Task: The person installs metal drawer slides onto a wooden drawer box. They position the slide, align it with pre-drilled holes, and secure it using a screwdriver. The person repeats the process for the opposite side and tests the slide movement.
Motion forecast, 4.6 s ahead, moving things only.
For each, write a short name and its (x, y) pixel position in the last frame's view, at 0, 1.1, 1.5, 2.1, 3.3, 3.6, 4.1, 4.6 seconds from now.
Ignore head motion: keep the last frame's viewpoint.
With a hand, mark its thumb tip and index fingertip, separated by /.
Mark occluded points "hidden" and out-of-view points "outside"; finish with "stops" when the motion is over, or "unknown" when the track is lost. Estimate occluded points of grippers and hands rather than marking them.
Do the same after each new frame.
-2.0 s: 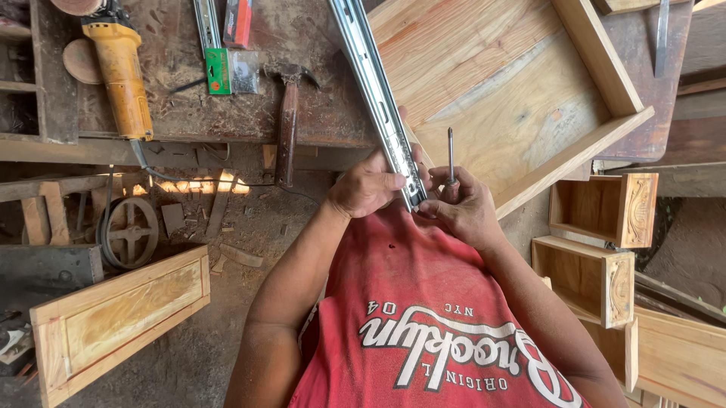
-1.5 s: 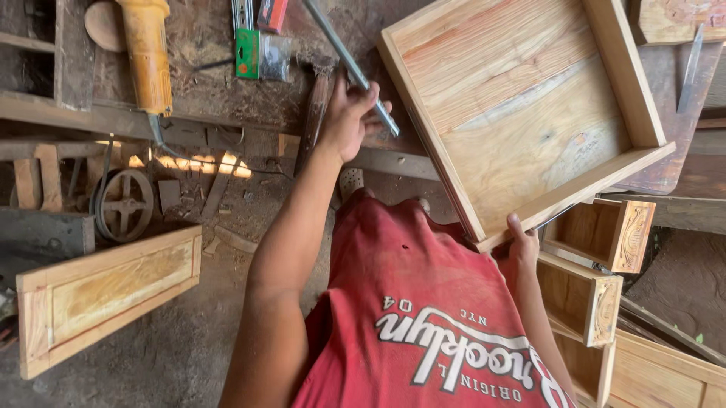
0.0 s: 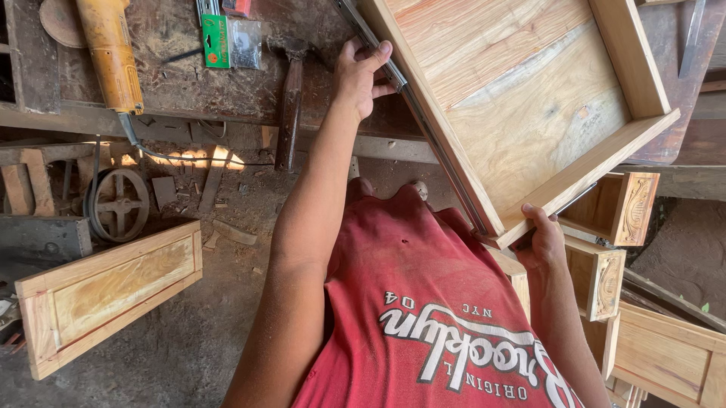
large wooden drawer box: (516, 85) (525, 80) (522, 74) (537, 72) (521, 79) (516, 75) (513, 78) (537, 63)
metal drawer slide: (361, 25) (355, 13) (370, 25) (409, 70) (405, 104) (407, 106) (405, 113) (408, 118)
screwdriver with dark red handle: (556, 215) (551, 207) (551, 201) (532, 191) (503, 187) (504, 187) (506, 190) (562, 210)
left hand: (388, 43)/(373, 36) (388, 44)/(356, 28) (400, 64)/(365, 30) (435, 127)/(411, 91) (422, 151)/(412, 126) (408, 117)/(389, 100) (394, 69)/(371, 40) (444, 147)/(400, 115)
right hand: (528, 209)/(528, 200) (523, 201)/(526, 198) (519, 196)/(522, 195) (504, 179)/(509, 180) (475, 173)/(479, 170) (473, 172)/(480, 172) (478, 179)/(484, 179) (555, 192)/(550, 191)

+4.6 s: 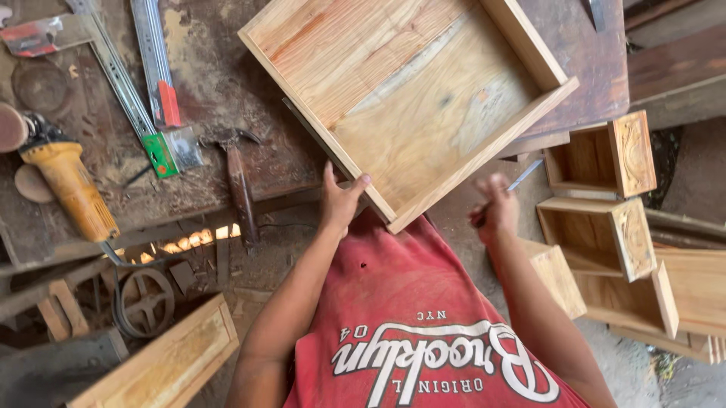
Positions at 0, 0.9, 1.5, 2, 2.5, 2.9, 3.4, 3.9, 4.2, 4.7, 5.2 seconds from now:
large wooden drawer box: (408, 79) (510, 36) (414, 57) (360, 92) (417, 83) (415, 82) (401, 64) (322, 78) (320, 220) (373, 389) (373, 389)
metal drawer slide: (332, 159) (344, 142) hidden hidden hidden hidden hidden hidden hidden hidden hidden
metal drawer slide: (113, 68) (113, 68) (113, 68) (113, 68) (113, 68) (113, 57) (95, 62) (121, 22) (326, 175) (344, 172) (379, 130)
screwdriver with dark red handle: (513, 187) (617, 86) (576, 153) hidden hidden hidden hidden hidden (457, 237) (478, 234) (505, 323)
left hand: (372, 172)/(328, 157) (399, 167)/(376, 152) (408, 159)/(398, 165) (229, 200)/(223, 159) (130, 119)/(111, 121) (151, 118)/(123, 109) (104, 133)/(102, 126) (71, 313)/(115, 281) outside outside outside
right hand: (496, 173)/(499, 172) (609, 84)/(579, 87) (523, 178)/(530, 169) (486, 195)/(483, 186) (437, 221)/(436, 221) (423, 224)/(423, 220) (418, 212)/(420, 198) (390, 251)/(385, 218) (425, 285)/(406, 240) (416, 292)/(402, 237) (451, 376)/(381, 301)

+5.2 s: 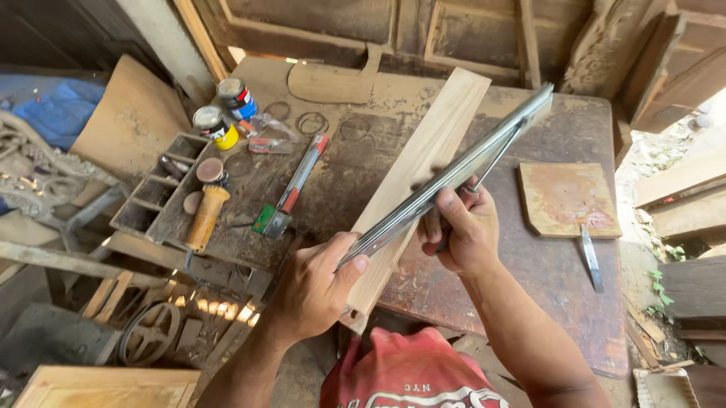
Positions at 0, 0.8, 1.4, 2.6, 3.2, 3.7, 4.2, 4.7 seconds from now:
large wooden drawer box: (414, 193) (408, 198) (424, 181) (399, 187) (410, 190) (414, 200) (414, 200) (420, 201)
metal drawer slide: (448, 178) (433, 153) (426, 186) (385, 177) (389, 189) (393, 193) (394, 197) (402, 192)
screwdriver with dark red handle: (471, 190) (419, 167) (412, 188) (393, 179) (401, 201) (387, 223) (393, 220) (400, 211)
left hand: (364, 255)/(361, 238) (334, 266)/(289, 194) (340, 270)/(296, 217) (321, 240)/(314, 237) (310, 248)/(308, 243) (341, 285)/(294, 234) (344, 279)/(307, 239) (341, 292)/(311, 244)
right hand: (447, 189)/(433, 173) (427, 163)/(434, 156) (432, 208)/(410, 189) (398, 197)/(383, 189) (405, 221)/(387, 200) (391, 236)/(374, 211) (395, 236)/(375, 216) (401, 231)/(388, 208)

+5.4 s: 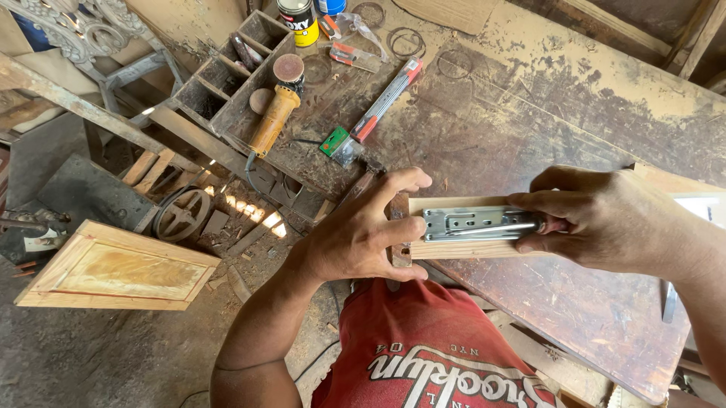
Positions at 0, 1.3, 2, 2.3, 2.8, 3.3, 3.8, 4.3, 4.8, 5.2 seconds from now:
large wooden drawer box: (567, 224) (569, 215) (584, 222) (577, 208) (589, 203) (596, 215) (593, 206) (558, 161) (559, 138) (553, 138)
metal drawer slide: (573, 220) (581, 209) (617, 228) (608, 224) (590, 221) (592, 234) (608, 215) (577, 146) (573, 129) (585, 130)
screwdriver with dark red handle: (522, 228) (536, 213) (556, 245) (556, 253) (549, 231) (555, 243) (555, 232) (553, 144) (540, 114) (543, 126)
left hand: (422, 281)/(415, 230) (428, 275)/(424, 212) (439, 290)/(425, 235) (445, 283)/(434, 240) (445, 271)/(441, 226) (449, 276)/(448, 229) (449, 272)/(440, 221) (448, 197)/(438, 148) (450, 189)/(445, 137) (443, 186)/(440, 137)
right hand: (517, 252)/(501, 215) (542, 241)/(528, 207) (568, 259)/(550, 222) (562, 264)/(547, 226) (557, 238)/(546, 200) (555, 243)/(550, 210) (562, 250)/(555, 204) (557, 168)/(546, 152) (533, 146)/(525, 119) (535, 156)/(532, 124)

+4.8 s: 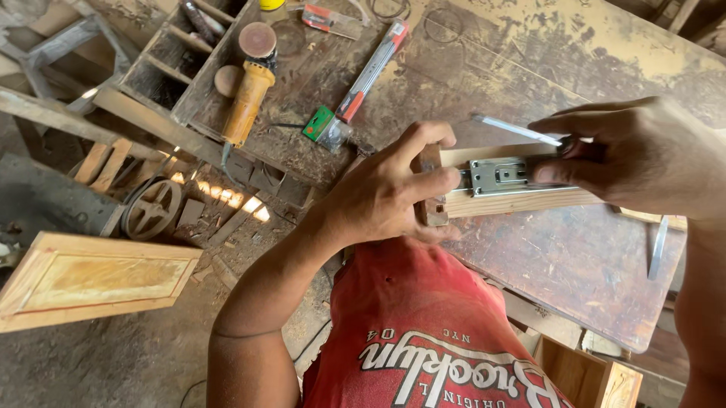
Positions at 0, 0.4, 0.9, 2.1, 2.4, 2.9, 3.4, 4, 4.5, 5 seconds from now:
large wooden drawer box: (579, 179) (570, 175) (525, 176) (559, 164) (616, 181) (647, 209) (674, 220) (648, 218) (655, 217) (654, 221)
metal drawer slide: (596, 170) (609, 168) (581, 157) (606, 153) (666, 172) (689, 190) (720, 204) (683, 208) (690, 213) (682, 219)
screwdriver with dark red handle: (550, 141) (551, 145) (485, 142) (473, 149) (472, 151) (492, 176) (489, 156) (599, 201) (598, 223) (614, 244)
small screw: hidden hidden hidden (293, 117) (356, 131) (492, 208) (477, 187) (485, 204) (483, 210) (488, 212)
left hand: (454, 240)/(443, 185) (446, 240)/(438, 186) (456, 233)/(451, 183) (289, 113)/(292, 106) (347, 135)/(352, 123) (476, 201)/(495, 200) (471, 189)/(478, 173) (477, 211)/(487, 188) (478, 213)/(493, 188) (479, 212)/(496, 188)
right hand: (545, 182)/(531, 143) (545, 184)/(538, 141) (491, 176)/(509, 166) (470, 174)/(488, 169) (468, 169)/(494, 174) (487, 196)/(514, 192) (499, 187)/(508, 163) (657, 222)/(641, 209) (653, 249)/(629, 229) (634, 290)/(640, 245)

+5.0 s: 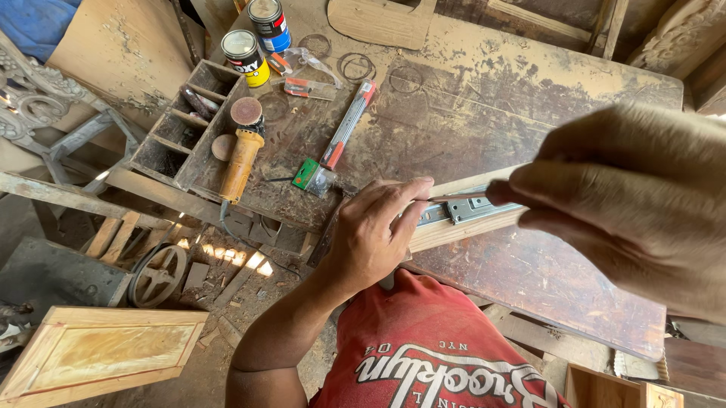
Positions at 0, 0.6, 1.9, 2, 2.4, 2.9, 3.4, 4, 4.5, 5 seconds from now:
large wooden drawer box: (544, 187) (549, 185) (551, 181) (551, 183) (544, 208) (539, 197) (541, 186) (535, 195) (528, 192) (527, 188)
metal drawer slide: (561, 181) (538, 188) (475, 206) (468, 207) (544, 208) (537, 198) (491, 194) (534, 178) (475, 181) (517, 166)
screwdriver with dark red handle: (488, 195) (464, 191) (459, 195) (456, 198) (461, 214) (452, 209) (447, 192) (453, 173) (430, 190) (434, 169)
small screw: (425, 202) (427, 211) (424, 214) (427, 216) (425, 234) (417, 226) (415, 218) (417, 213) (407, 217) (411, 201)
left hand: (421, 205)/(424, 180) (418, 214)/(427, 197) (417, 210)/(429, 188) (416, 217)/(427, 189) (426, 249)/(417, 222) (422, 232)/(410, 212) (419, 219)/(408, 202) (418, 212)/(407, 196) (412, 204)/(400, 187) (416, 198)/(403, 184)
right hand: (511, 227)/(500, 190) (475, 204)/(483, 169) (466, 216)/(484, 180) (469, 214)/(486, 179) (469, 227)/(488, 203) (464, 223)/(458, 172) (451, 189)/(444, 109) (459, 141)/(473, 89) (417, 179)/(407, 106) (443, 145)/(467, 124)

